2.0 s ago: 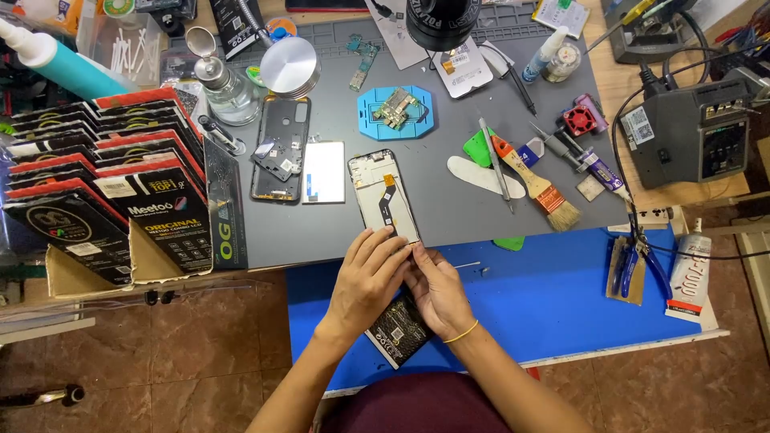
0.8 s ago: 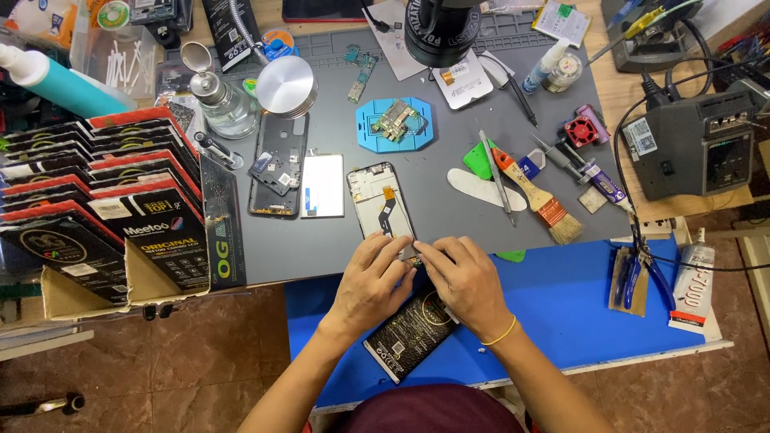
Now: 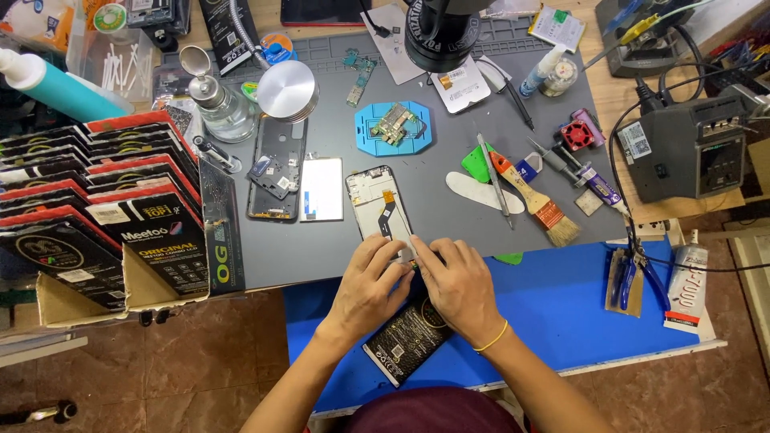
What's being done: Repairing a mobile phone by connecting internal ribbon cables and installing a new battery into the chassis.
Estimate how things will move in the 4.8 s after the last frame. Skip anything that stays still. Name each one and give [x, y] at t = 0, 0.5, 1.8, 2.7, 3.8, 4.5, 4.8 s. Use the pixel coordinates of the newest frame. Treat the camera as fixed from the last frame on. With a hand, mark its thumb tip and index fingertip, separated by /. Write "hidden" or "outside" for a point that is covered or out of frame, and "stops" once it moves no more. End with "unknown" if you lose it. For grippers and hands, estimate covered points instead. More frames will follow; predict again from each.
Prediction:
right hand: [418, 259]/[415, 242] [412, 233]/[414, 232] [398, 200]/[383, 190] [393, 201]/[392, 192] [397, 194]/[395, 177] [409, 222]/[412, 220] [408, 220]/[410, 220]

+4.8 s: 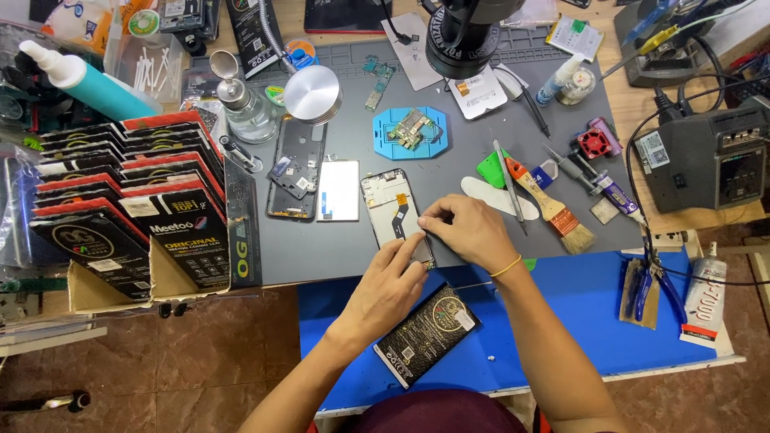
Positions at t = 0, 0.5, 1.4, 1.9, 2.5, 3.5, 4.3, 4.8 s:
left hand: [425, 270]/[413, 274] [430, 273]/[414, 276] [437, 273]/[420, 270] [435, 273]/[419, 272] [433, 272]/[420, 269] [433, 271]/[419, 269] [417, 275]/[416, 270] [381, 267]/[381, 262]
right hand: [423, 222]/[425, 222] [421, 220]/[426, 223] [410, 216]/[424, 214] [419, 206]/[426, 211] [416, 198]/[419, 206] [418, 201]/[420, 209] [441, 248]/[444, 245] [432, 284]/[436, 252]

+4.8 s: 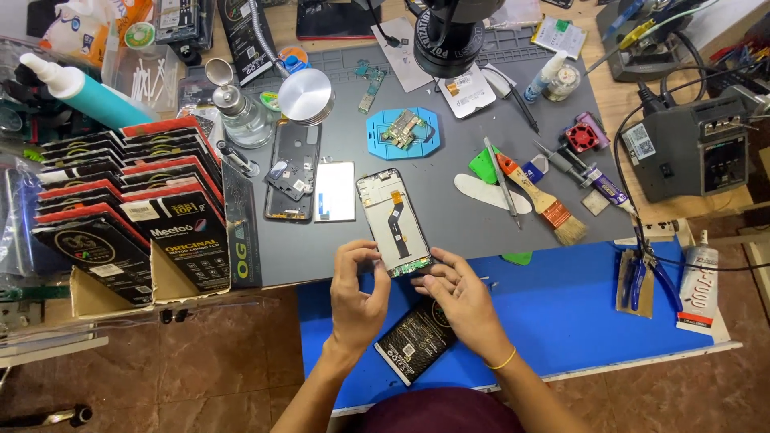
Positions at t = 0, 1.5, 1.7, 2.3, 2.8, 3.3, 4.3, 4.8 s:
phone chassis with ribbon cable: [393, 224] [359, 177] [359, 179] [360, 183] [357, 180] [359, 184] [370, 187] [369, 163]
left hand: [378, 264]/[378, 258] [345, 155]/[347, 127] [346, 149]/[337, 131] [347, 148]/[342, 139] [343, 148]/[339, 143] [339, 154]/[340, 151] [354, 159]/[352, 149] [313, 156]/[295, 124]
right hand: [429, 279]/[432, 248] [401, 206]/[395, 189] [403, 200]/[396, 184] [406, 203]/[398, 187] [406, 203]/[400, 187] [404, 203]/[396, 189] [415, 206]/[404, 194] [412, 197]/[402, 178]

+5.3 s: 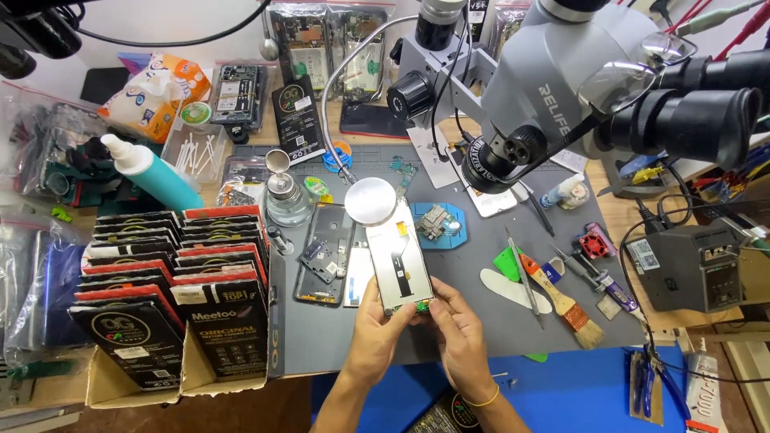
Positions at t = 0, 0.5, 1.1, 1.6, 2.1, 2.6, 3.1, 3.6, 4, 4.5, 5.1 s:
left hand: [413, 303]/[401, 268] [413, 303]/[395, 267] [413, 303]/[396, 270] [411, 301]/[395, 267] [411, 299]/[389, 264] [411, 299]/[388, 264] [408, 298]/[388, 262] [406, 305]/[390, 261] [407, 306]/[385, 259] [413, 307]/[391, 259] [419, 315]/[403, 263]
right hand: [433, 304]/[428, 279] [426, 261]/[427, 250] [419, 250]/[416, 252] [425, 248]/[416, 243] [411, 243]/[414, 241] [423, 243]/[421, 244] [432, 263]/[428, 250] [433, 277]/[429, 252] [443, 264]/[449, 247] [412, 308]/[422, 305] [412, 313]/[415, 310]

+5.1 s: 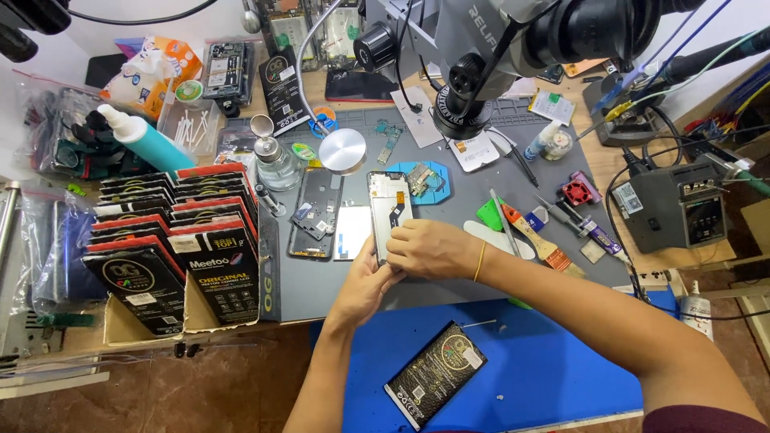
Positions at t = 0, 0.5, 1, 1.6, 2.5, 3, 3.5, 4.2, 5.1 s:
phone chassis with ribbon cable: [392, 221] [395, 220] [403, 241] [422, 264] stops
thin black antenna cable: hidden hidden [508, 205] [491, 212] [375, 199] [381, 183] [391, 190] [369, 197] [371, 195]
left hand: [402, 261]/[387, 217] [404, 266]/[387, 217] [416, 282]/[407, 245] [447, 307]/[395, 270] [369, 206]/[372, 198] [359, 189]/[378, 184] [346, 189]/[351, 184] [351, 189]/[362, 183] [356, 191]/[364, 190]
right hand: [395, 261]/[400, 260] [397, 266]/[403, 263] [538, 199]/[533, 199] [528, 189]/[524, 192] [397, 180]/[394, 186] [394, 175]/[393, 171] [418, 182]/[416, 180] [374, 197]/[378, 198] [378, 198]/[381, 197]

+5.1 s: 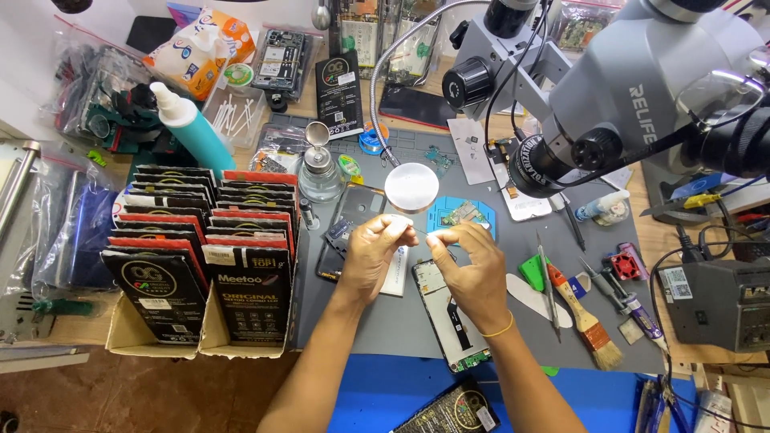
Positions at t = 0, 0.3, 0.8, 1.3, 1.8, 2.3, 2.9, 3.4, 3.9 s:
thin black antenna cable: [421, 233] [421, 233] [421, 235] [419, 240] [457, 247] [466, 259] [456, 295] [438, 280] [425, 242]
left hand: [403, 223]/[410, 223] [404, 225]/[412, 226] [412, 230]/[414, 227] [401, 227]/[402, 223] [399, 283]/[410, 274] [437, 315]/[439, 296] [404, 314]/[409, 308] [373, 294]/[375, 288] [411, 285]/[412, 277]
right hand: [431, 240]/[434, 240] [428, 239]/[430, 239] [428, 240]/[428, 245] [432, 251]/[431, 252] [452, 269]/[452, 257] [445, 289]/[447, 275] [461, 327]/[453, 302] [461, 304]/[450, 295] [419, 278]/[419, 265]

